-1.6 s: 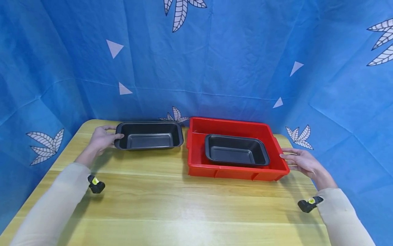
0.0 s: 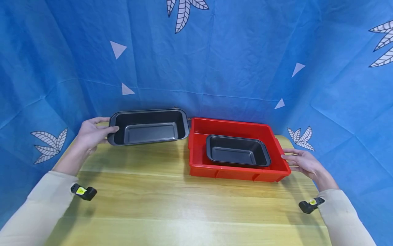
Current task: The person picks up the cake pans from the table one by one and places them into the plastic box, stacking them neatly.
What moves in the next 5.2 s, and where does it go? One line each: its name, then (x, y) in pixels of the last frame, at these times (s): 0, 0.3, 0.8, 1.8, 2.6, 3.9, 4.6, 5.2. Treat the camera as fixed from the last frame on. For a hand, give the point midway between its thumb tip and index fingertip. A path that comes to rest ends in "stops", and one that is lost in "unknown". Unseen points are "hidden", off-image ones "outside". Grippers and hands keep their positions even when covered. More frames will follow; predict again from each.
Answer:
black rectangular loaf pan: (149, 128) (157, 129) (174, 131) (202, 135) (220, 138) (238, 146) stops
left hand: (118, 123) (127, 124) (143, 124) (171, 127) (190, 129) (210, 136) (211, 136) (213, 137)

